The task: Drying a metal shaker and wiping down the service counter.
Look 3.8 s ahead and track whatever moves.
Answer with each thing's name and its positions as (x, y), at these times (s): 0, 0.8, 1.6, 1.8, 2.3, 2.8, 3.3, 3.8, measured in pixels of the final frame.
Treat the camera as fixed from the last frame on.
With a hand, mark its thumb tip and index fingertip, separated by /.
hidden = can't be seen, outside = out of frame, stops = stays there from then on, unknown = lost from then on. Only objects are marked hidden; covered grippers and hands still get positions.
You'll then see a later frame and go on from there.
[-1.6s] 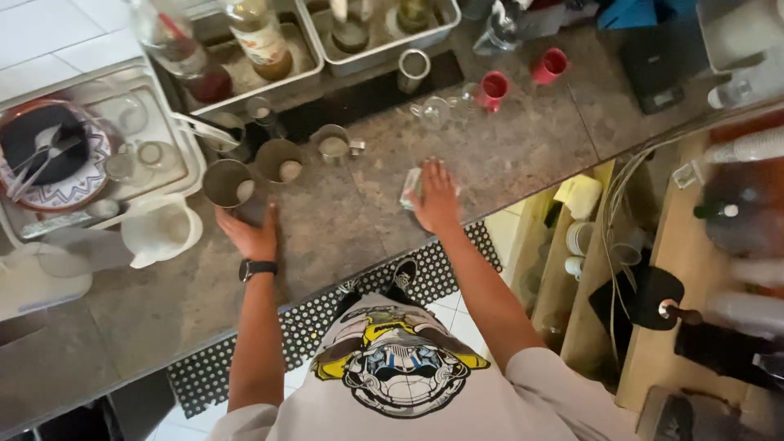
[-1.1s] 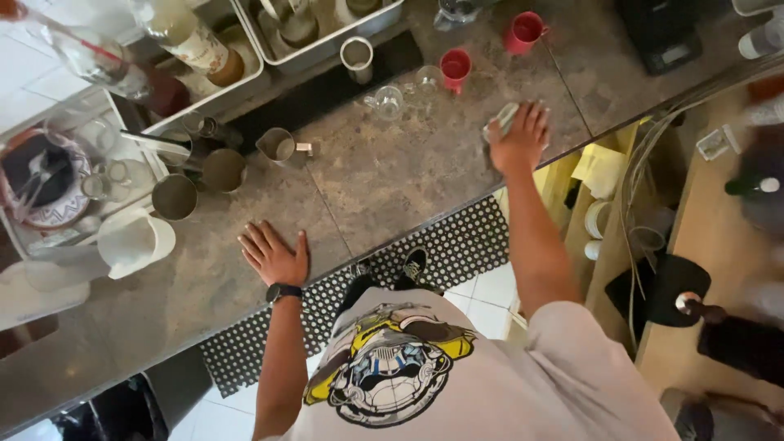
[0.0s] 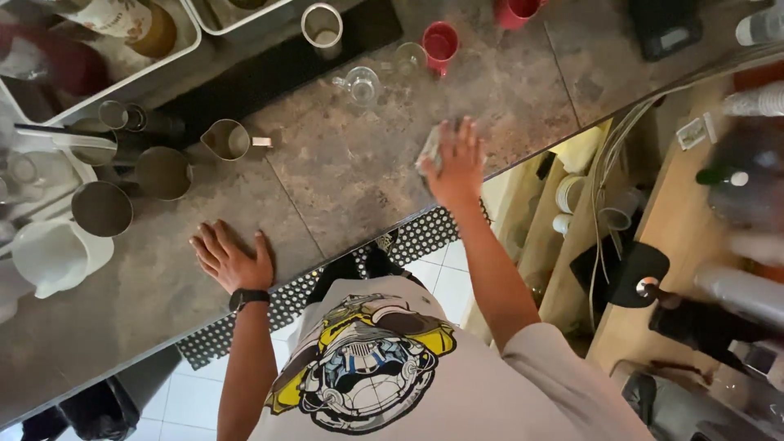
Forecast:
folded white cloth with green stripes: (446, 154) (477, 127) (356, 192) (356, 192) (356, 192) (356, 195) (362, 175) (400, 154)
left hand: (263, 235)/(218, 221) (264, 239)/(218, 227) (326, 255)/(325, 223) (326, 259)/(322, 225) (326, 264)/(322, 228) (262, 236)/(242, 210) (255, 236)/(245, 206) (249, 232)/(240, 206)
right hand: (422, 157)/(446, 121) (453, 134)/(486, 104) (297, 323)/(237, 295) (279, 306)/(251, 281) (252, 293)/(235, 281) (306, 215)/(324, 182) (318, 189)/(335, 162) (356, 165)/(381, 143)

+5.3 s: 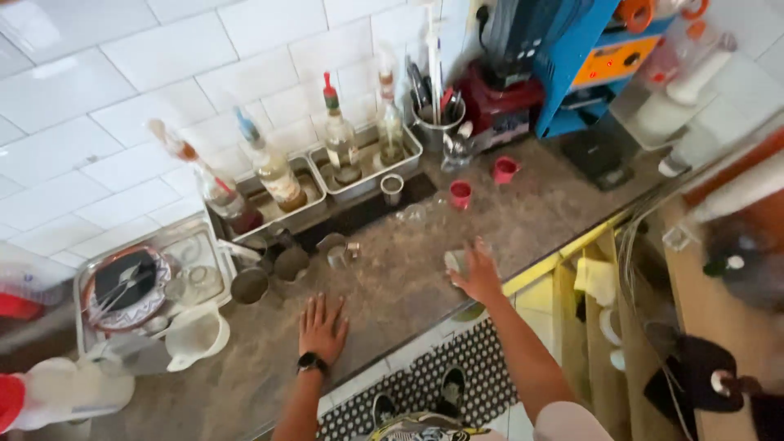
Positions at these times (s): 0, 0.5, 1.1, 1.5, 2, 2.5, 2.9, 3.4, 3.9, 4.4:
folded white cloth with green stripes: (466, 265) (448, 274) (507, 234) (516, 248) (472, 273) (516, 225) (499, 273) (490, 261) (550, 223) (524, 243)
left hand: (347, 321)/(340, 296) (426, 284)/(408, 270) (431, 274)/(420, 258) stops
right hand: (449, 271)/(466, 240) (438, 281)/(442, 262) (496, 226)/(506, 212) (508, 243)/(517, 226) (465, 274)/(468, 246) (501, 216)/(517, 203) (485, 274)/(489, 271) (482, 261)/(496, 239) (536, 219)/(551, 199) (516, 236)/(521, 218)

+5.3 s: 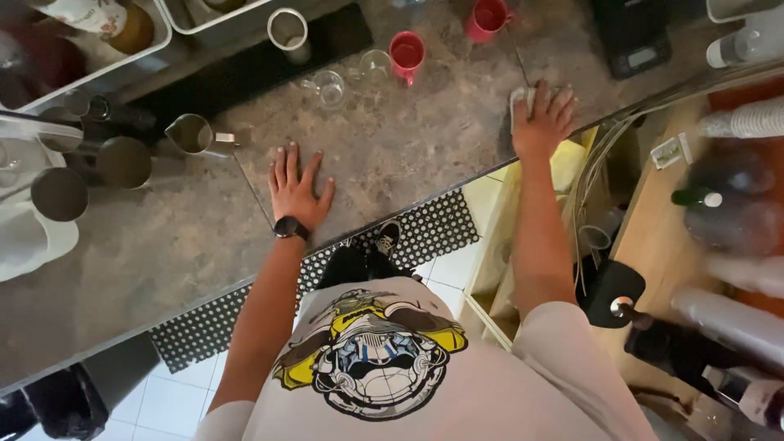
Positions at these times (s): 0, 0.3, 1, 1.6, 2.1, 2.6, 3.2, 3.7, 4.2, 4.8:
folded white cloth with green stripes: (534, 111) (411, 180) (412, 167) (420, 142) (494, 90) (495, 139) (390, 188) (341, 184) (394, 163) (360, 195)
left hand: (333, 180)/(321, 152) (331, 180)/(320, 154) (331, 176)/(318, 149) (333, 178)/(322, 151) (331, 178)/(320, 152) (331, 179)/(320, 152) (320, 191)/(307, 159) (271, 230)/(266, 211) (279, 240)/(268, 208) (219, 239)/(213, 213)
right hand: (517, 101)/(544, 82) (391, 188)/(398, 155) (388, 177)/(396, 147) (396, 148)/(411, 117) (472, 84)/(501, 66) (474, 138)/(491, 115) (368, 192)/(371, 167) (326, 193)/(335, 168) (368, 158)/(397, 136) (343, 193)/(355, 173)

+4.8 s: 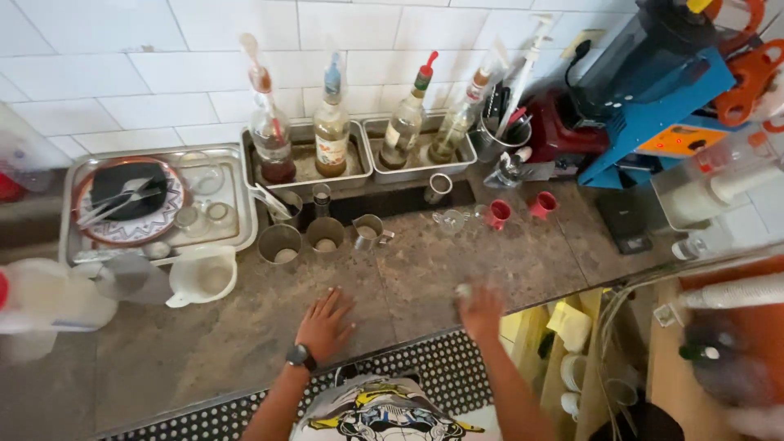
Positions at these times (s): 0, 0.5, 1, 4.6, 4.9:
folded white cloth with green stripes: (475, 298) (394, 319) (471, 283) (436, 277) (380, 302)
left hand: (354, 325)/(352, 303) (357, 324)/(347, 302) (335, 335)/(320, 308) (310, 315)/(301, 287) (322, 309)/(300, 287)
right hand: (460, 296)/(472, 280) (378, 329)/(381, 302) (458, 281)/(473, 265) (418, 277)/(428, 273) (371, 294)/(379, 297)

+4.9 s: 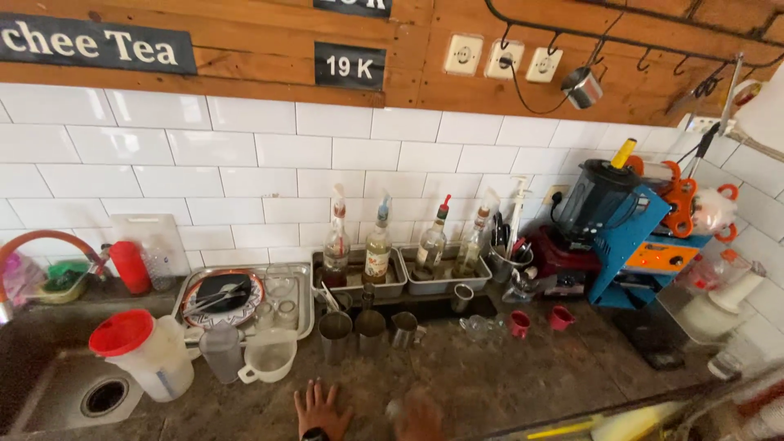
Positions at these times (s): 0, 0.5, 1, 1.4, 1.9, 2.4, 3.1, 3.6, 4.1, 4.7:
folded white cloth with green stripes: (409, 413) (481, 402) (446, 400) (416, 398) (482, 399) (475, 403) (455, 402) (407, 406) (465, 385) (491, 385)
right hand: (400, 404)/(408, 407) (462, 394)/(478, 393) unknown

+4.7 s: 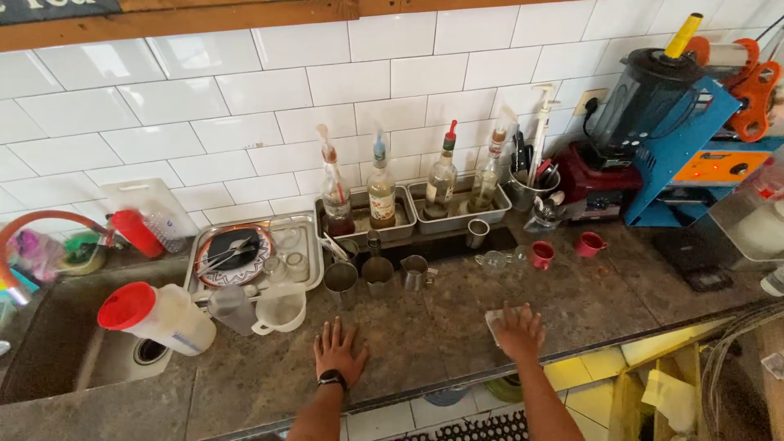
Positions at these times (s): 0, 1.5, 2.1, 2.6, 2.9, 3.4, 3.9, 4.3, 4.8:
folded white cloth with green stripes: (508, 325) (509, 308) (534, 343) (418, 364) (500, 346) (415, 355) (512, 337) (409, 362) (523, 347)
left hand: (367, 348)/(353, 325) (363, 354)/(350, 328) (384, 366)/(371, 341) (373, 363)/(358, 333) (374, 356)/(358, 334) (370, 353)/(357, 330) (370, 360)/(356, 333) (370, 358)/(357, 330) (380, 361)/(366, 334)
right hand: (492, 321)/(506, 306) (490, 306)/(506, 299) (519, 343)/(532, 329) (404, 367)/(409, 341) (482, 342)/(498, 331) (399, 362)/(409, 339) (492, 330)/(512, 321) (391, 366)/(397, 345) (503, 347)/(513, 327)

